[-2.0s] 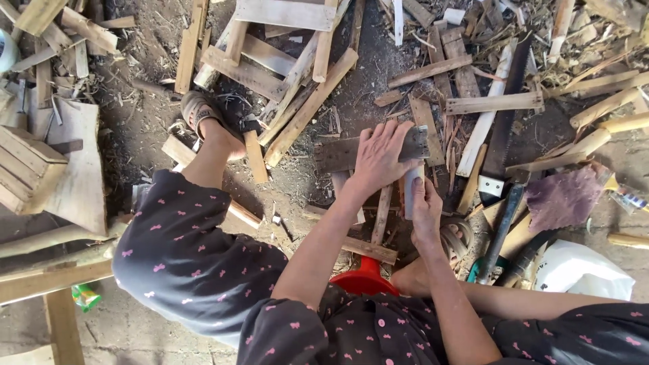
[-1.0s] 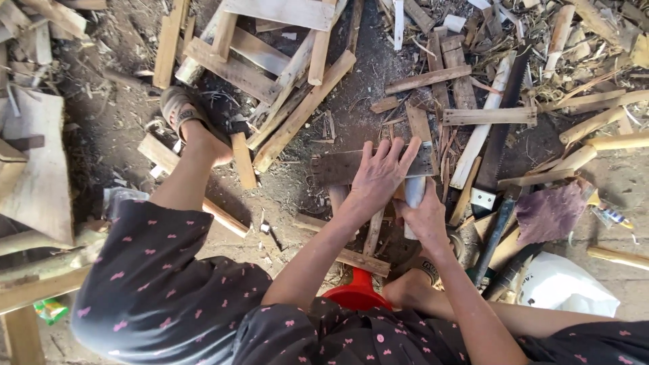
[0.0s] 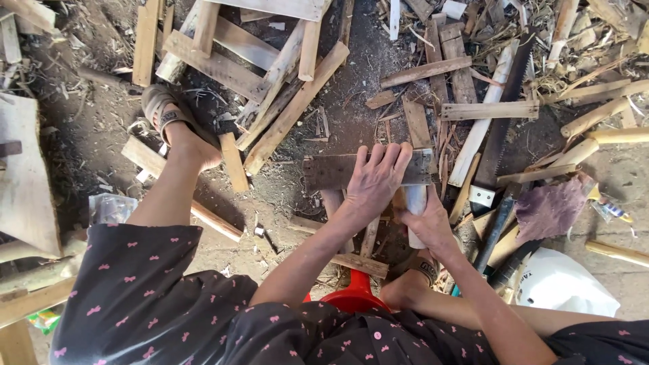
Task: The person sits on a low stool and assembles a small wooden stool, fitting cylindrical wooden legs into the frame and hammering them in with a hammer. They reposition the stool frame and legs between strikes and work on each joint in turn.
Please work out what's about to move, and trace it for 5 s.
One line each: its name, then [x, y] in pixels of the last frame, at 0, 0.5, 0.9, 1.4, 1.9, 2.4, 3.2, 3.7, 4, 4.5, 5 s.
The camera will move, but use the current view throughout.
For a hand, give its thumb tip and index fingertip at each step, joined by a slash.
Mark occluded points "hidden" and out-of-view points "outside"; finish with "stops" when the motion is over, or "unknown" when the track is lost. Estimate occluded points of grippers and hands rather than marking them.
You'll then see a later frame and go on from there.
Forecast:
small wooden stool frame with legs: [369, 178] [374, 186] [376, 183] [373, 187] [365, 198] [364, 202] [361, 203] [362, 203] [363, 202] [362, 206] [362, 209]
left hand: [389, 157]/[402, 146] [398, 170]/[406, 148] [358, 213]/[328, 204] [345, 232]/[327, 198] [342, 234]/[294, 191] [336, 242]/[294, 204] [331, 241]/[291, 207] [330, 232]/[295, 202] [331, 232]/[298, 199] [371, 208]/[409, 173] [383, 214]/[403, 180]
right hand: [394, 209]/[411, 191] [406, 192]/[422, 160] [424, 174]/[434, 161] [423, 184]/[431, 171] [417, 196]/[419, 177] [414, 203]/[419, 176] [414, 204]/[419, 171] [407, 205]/[413, 175] [406, 201]/[415, 173] [410, 205]/[415, 180] [377, 235]/[412, 194]

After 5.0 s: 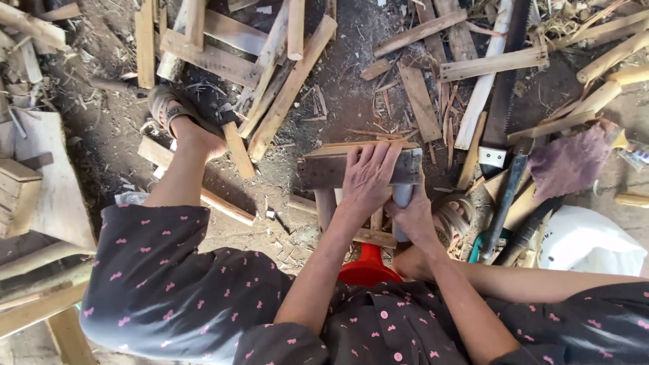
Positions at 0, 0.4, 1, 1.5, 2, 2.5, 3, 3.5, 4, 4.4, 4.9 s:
small wooden stool frame with legs: [362, 178] [363, 181] [361, 186] [360, 189] [362, 193] [361, 185] [363, 182] [363, 181] [362, 185] [361, 180] [360, 178]
left hand: [384, 182]/[399, 144] [388, 188]/[399, 147] [390, 197]/[402, 152] [412, 200]/[402, 154] [412, 200]/[403, 156] [395, 198]/[400, 152] [381, 182]/[398, 146] [377, 176]/[397, 143] [377, 178]/[397, 148] [381, 175]/[397, 146] [380, 173]/[397, 144]
right hand: [379, 203]/[413, 159] [386, 208]/[413, 160] [385, 215]/[412, 163] [383, 214]/[414, 162] [405, 233]/[423, 201] [390, 233]/[411, 194] [394, 231]/[413, 192] [395, 232]/[413, 191] [391, 216]/[405, 180] [406, 178]/[403, 165] [407, 179]/[401, 166]

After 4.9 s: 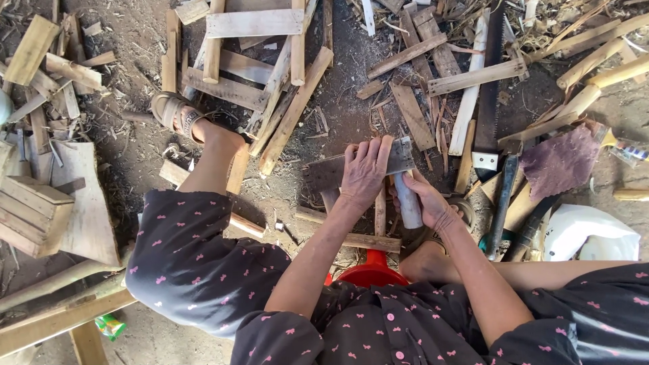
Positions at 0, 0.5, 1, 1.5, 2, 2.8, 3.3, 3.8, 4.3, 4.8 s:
small wooden stool frame with legs: [359, 174] [359, 173] [361, 174] [361, 177] [358, 177] [376, 169] [381, 168] stops
left hand: [376, 167]/[388, 137] [379, 166]/[390, 136] [380, 160]/[388, 135] [388, 184]/[389, 140] [414, 175]/[394, 137] [417, 164]/[395, 131] [409, 168]/[385, 136] [407, 172]/[383, 138] stops
right hand: [403, 173]/[397, 164] [405, 173]/[399, 162] [403, 173]/[400, 159] [400, 176]/[396, 162] [409, 166]/[397, 171] outside outside outside outside outside

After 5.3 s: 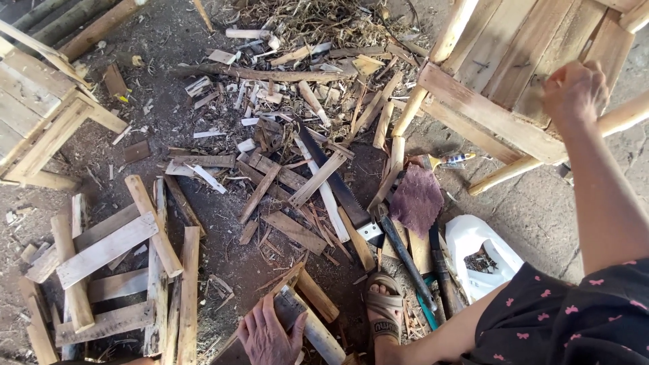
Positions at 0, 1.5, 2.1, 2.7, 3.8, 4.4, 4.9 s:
small wooden stool frame with legs: [282, 328] [268, 340] [265, 358] [280, 326] [258, 309] [257, 311] [267, 305]
left hand: [306, 313]/[269, 294] [309, 314]/[274, 293] [302, 322]/[271, 296] [281, 325]/[270, 296] [266, 297]/[253, 268] [268, 296]/[254, 270] [293, 295]/[267, 263]
right hand: [555, 87]/[550, 83] [459, 80]/[459, 78] [351, 205]/[346, 200] [311, 301]/[311, 273] [282, 265]/[286, 262] [311, 319]/[314, 296] [320, 308]/[324, 289]

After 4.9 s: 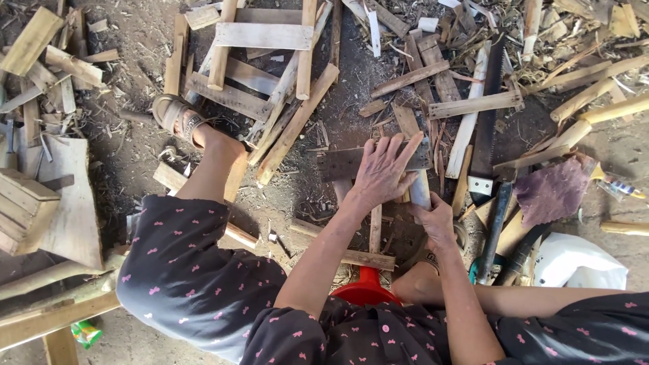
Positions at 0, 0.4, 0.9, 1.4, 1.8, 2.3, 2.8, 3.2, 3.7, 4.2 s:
small metal nail: hidden hidden [457, 172] [434, 154] [432, 151] [429, 147] [426, 146] stops
left hand: [411, 177]/[418, 133] [417, 172]/[419, 133] [407, 176]/[421, 130] [409, 173]/[422, 128] [407, 173]/[420, 131] [406, 173]/[419, 132] [405, 175]/[419, 131] [411, 177]/[422, 141] [422, 158]/[421, 146] [428, 154]/[424, 148]
right hand: [406, 206]/[416, 196] [454, 185]/[461, 175] [477, 165]/[472, 160] [437, 156]/[437, 155] [435, 154]/[435, 154] [433, 149]/[430, 149] [429, 146]/[428, 149] [429, 148]/[429, 149] [424, 148]/[422, 147] [429, 148]/[431, 142]

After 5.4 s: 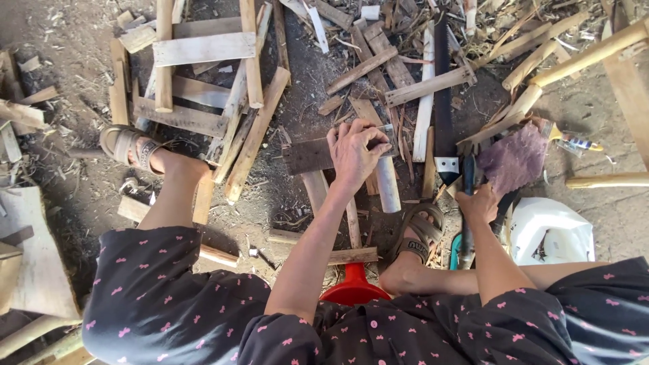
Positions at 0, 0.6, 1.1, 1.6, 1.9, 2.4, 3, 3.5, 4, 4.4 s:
claw hammer with dark handle: [467, 203] [445, 185] [450, 217] [434, 169] [441, 172] [439, 170] [439, 170] [437, 170] [424, 161] [437, 187]
left hand: [387, 147]/[383, 143] [385, 149]/[381, 144] [384, 148]/[382, 142] [386, 148]/[383, 142] [387, 148]/[384, 144] [385, 149]/[384, 145] [384, 145]/[386, 127] [385, 143]/[386, 127] [389, 142]/[387, 124] [381, 139]/[383, 118]
right hand: [460, 192]/[478, 195] [434, 178]/[434, 186] [441, 185]/[429, 184] [411, 167]/[422, 168] [417, 170]/[428, 162] [426, 159]/[426, 177] [428, 163]/[429, 182] [415, 171]/[420, 169] [408, 164]/[415, 163] [444, 153]/[434, 160]

